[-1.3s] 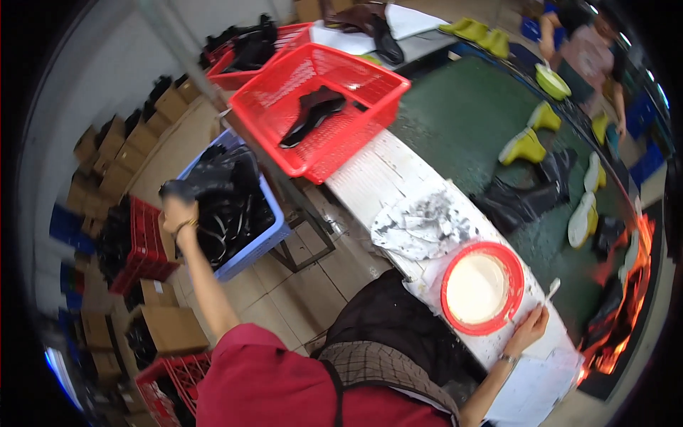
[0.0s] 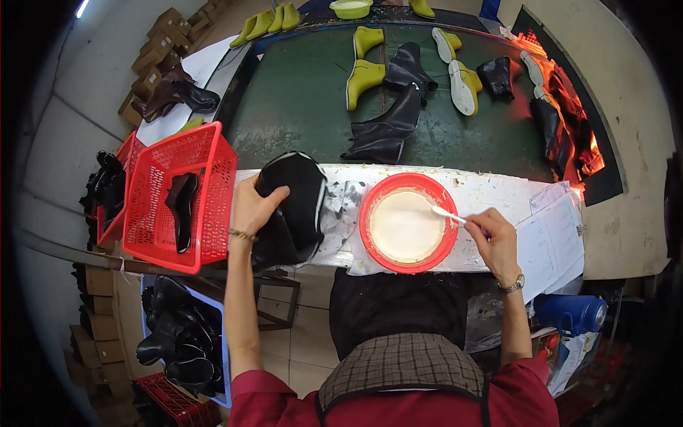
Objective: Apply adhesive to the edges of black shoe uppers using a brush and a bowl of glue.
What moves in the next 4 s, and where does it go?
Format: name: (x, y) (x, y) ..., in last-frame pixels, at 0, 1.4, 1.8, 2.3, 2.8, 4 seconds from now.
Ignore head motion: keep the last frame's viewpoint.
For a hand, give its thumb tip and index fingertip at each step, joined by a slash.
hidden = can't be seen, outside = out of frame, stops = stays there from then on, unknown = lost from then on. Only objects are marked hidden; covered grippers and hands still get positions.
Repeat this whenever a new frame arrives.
white glue brush: (452, 217) (420, 220) (437, 211) (429, 178) (399, 236) (392, 195)
black shoe upper: (290, 209) (291, 196) (292, 179) (361, 188) (353, 157) (350, 246)
left hand: (283, 188)/(275, 176) (287, 247)/(263, 191) (262, 232)/(252, 188) (320, 239)/(284, 210) (322, 197)/(285, 174) (303, 243)/(308, 225)
right hand: (469, 227)/(471, 220) (429, 226)/(430, 224) (453, 220)/(455, 211) (447, 190)/(450, 180) (426, 243)/(426, 230) (420, 196)/(418, 186)

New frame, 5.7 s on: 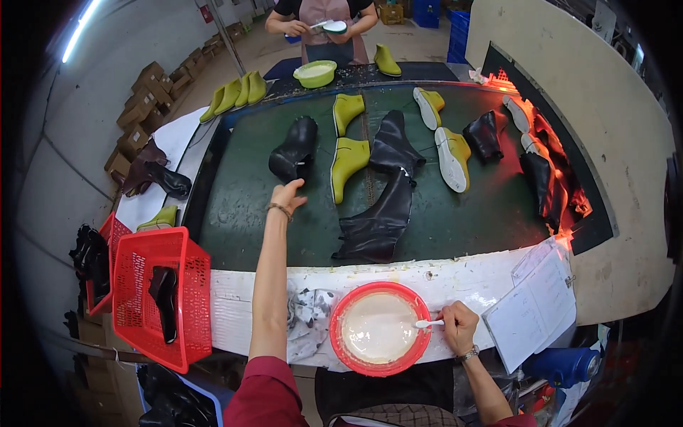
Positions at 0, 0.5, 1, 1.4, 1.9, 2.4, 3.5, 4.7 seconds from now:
white glue brush: (431, 322) (425, 327) (443, 304) (449, 289) (460, 292) (385, 315) (376, 343) (423, 317)
black shoe upper: hidden hidden hidden outside (127, 407) (263, 332) (309, 393) (265, 315)
tall black boot upper: (377, 222) (377, 222) (401, 197) (408, 209) stops
left hand: (301, 182)/(296, 183) (380, 154)/(368, 141) (386, 235)/(384, 194) (172, 366)/(152, 357) (141, 415)/(123, 418) (259, 314)/(239, 292) (301, 350)/(301, 337) (256, 351)/(245, 313)
right hand: (446, 308)/(442, 317) (441, 309)/(436, 319) (455, 296)/(452, 306) (460, 284)/(459, 292) (472, 289)/(462, 302) (404, 317)/(404, 316) (397, 345)/(395, 338) (435, 326)/(437, 319)

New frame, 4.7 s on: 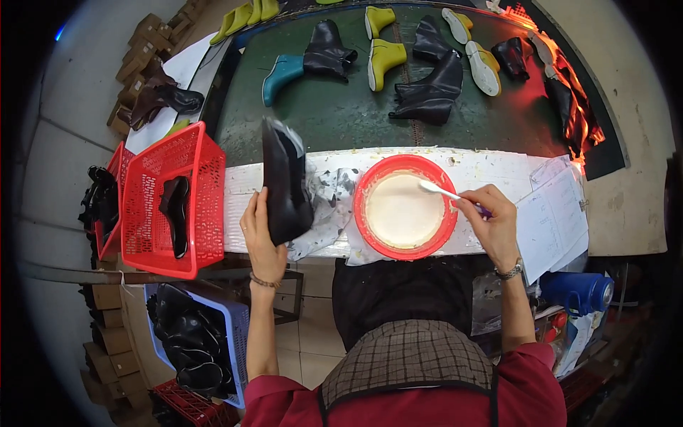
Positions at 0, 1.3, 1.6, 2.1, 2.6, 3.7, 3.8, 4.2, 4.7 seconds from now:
white glue brush: (448, 194) (413, 194) (416, 196) (408, 198) (396, 193) (482, 151) (482, 150) (484, 149) (477, 150)
black shoe upper: (286, 181) (304, 162) (293, 213) (317, 238) (349, 240) (324, 106) (322, 94) (324, 111) (324, 111)
black shoe upper: hidden hidden hidden hidden hidden hidden hidden (191, 385) (191, 367)
left hand: (271, 241)/(263, 190) (287, 217)/(277, 183) (263, 252)/(262, 226) (268, 266)/(274, 225) (292, 267)/(314, 230) (299, 135)/(294, 116) (310, 130)/(304, 107) (179, 275)/(158, 260) (209, 380)/(174, 379)
right hand: (461, 205)/(462, 197) (431, 207)/(430, 202) (435, 199)/(437, 194) (429, 201)/(428, 191) (423, 192)/(419, 179) (482, 169)/(477, 173) (482, 168)/(477, 171) stops

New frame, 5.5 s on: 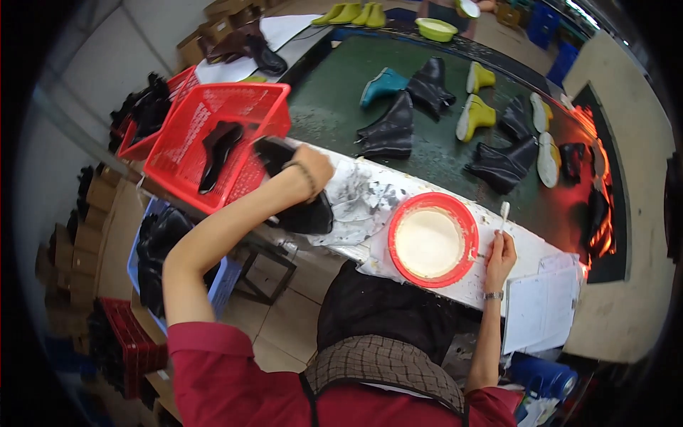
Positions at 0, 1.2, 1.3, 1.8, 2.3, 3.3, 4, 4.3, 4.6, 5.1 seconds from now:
white glue brush: (503, 218) (477, 252) (475, 240) (443, 223) (446, 225) (421, 232) (434, 232) (421, 245) (442, 235) (447, 217)
black shoe upper: (297, 192) (334, 215) (344, 237) (361, 244) (342, 196) (371, 191) (391, 178) (392, 167) (345, 184) (340, 216)
left hand: (314, 178)/(312, 175) (339, 200)/(342, 189) (357, 220)/(360, 211) (370, 217)/(371, 217) (346, 172)/(340, 155) (341, 224)/(342, 187) (373, 209)/(363, 166) (370, 196)/(372, 162) (304, 209)/(318, 179) (291, 227)/(308, 212)
right hand: (499, 236)/(494, 233) (490, 266)/(492, 260) (487, 254)/(492, 247) (458, 236)/(463, 224) (456, 235)/(457, 235) (436, 245)/(438, 237) (448, 243)/(454, 231) (440, 259)/(442, 248) (454, 237)/(457, 234) (460, 225)/(464, 216)

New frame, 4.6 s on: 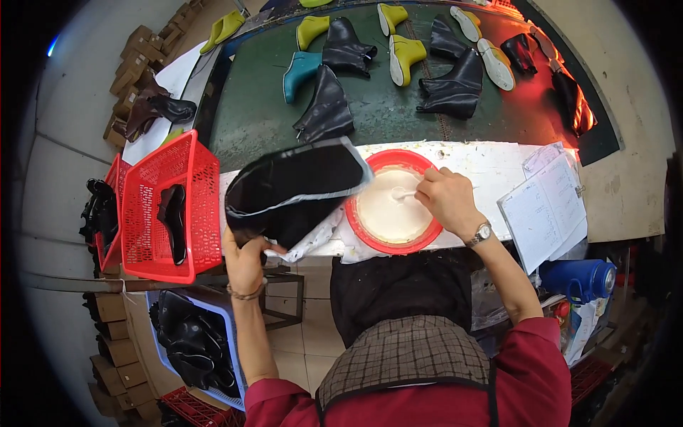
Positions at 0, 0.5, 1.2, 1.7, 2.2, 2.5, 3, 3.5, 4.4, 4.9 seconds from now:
white glue brush: (408, 194) (398, 182) (382, 185) (345, 173) (461, 147) (468, 142) (459, 142) (456, 145) (414, 221) (450, 188)
black shoe upper: (293, 192) (306, 225) (353, 238) (371, 235) (279, 117) (285, 108) (282, 116) stops
black shoe upper: hidden hidden hidden hidden hidden (166, 316) (178, 326) (174, 323) (282, 208) (288, 218)
left hand: (260, 244)/(257, 211) (258, 267)/(265, 246) (291, 272)/(306, 243) (310, 272)/(322, 248) (259, 146)/(253, 131) (273, 163)/(271, 144) (191, 333)/(179, 321) (175, 320)/(167, 307) (277, 204)/(260, 180) (280, 210)/(278, 196)
right hand: (421, 190)/(423, 186) (415, 182)/(414, 172) (409, 177)/(404, 168) (369, 167)/(362, 157) (465, 166)/(461, 166) (471, 164)/(467, 161) (466, 161)/(462, 158) (464, 166)/(462, 159) (425, 221)/(428, 219) (470, 196)/(471, 189)

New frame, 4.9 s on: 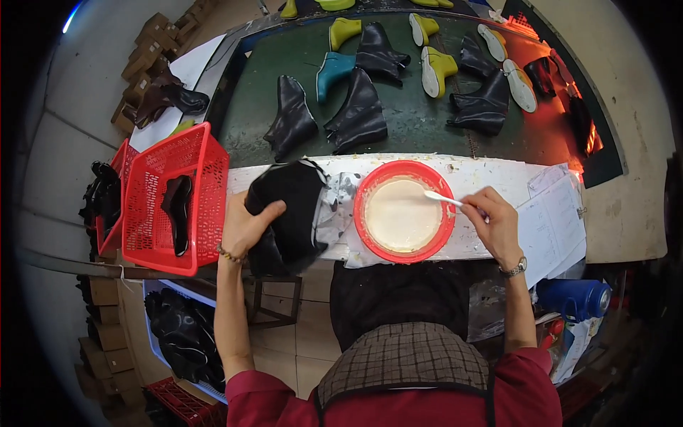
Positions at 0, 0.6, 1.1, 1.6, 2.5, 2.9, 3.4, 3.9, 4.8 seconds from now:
white glue brush: (448, 200) (395, 207) (357, 200) (421, 203) (410, 186) (413, 155) (380, 237) (403, 196) (382, 190)
black shoe upper: (288, 216) (322, 227) (333, 254) (290, 197) (343, 194) (347, 185) (337, 152) (304, 217) (329, 236)
left hand: (281, 207)/(280, 193) (315, 210)/(314, 202) (326, 239)/(328, 231) (295, 223)/(260, 177) (322, 251)/(309, 213) (321, 244)/(313, 203) (323, 203)/(310, 167) (262, 251)/(260, 220) (276, 272)/(284, 214)
right hand: (467, 208)/(469, 202) (420, 211)/(419, 201) (387, 200)/(383, 189) (439, 208)/(442, 204) (427, 194)/(427, 187) (434, 166)/(435, 150) (406, 241)/(402, 230) (422, 198)/(423, 193) (409, 192)/(407, 182)

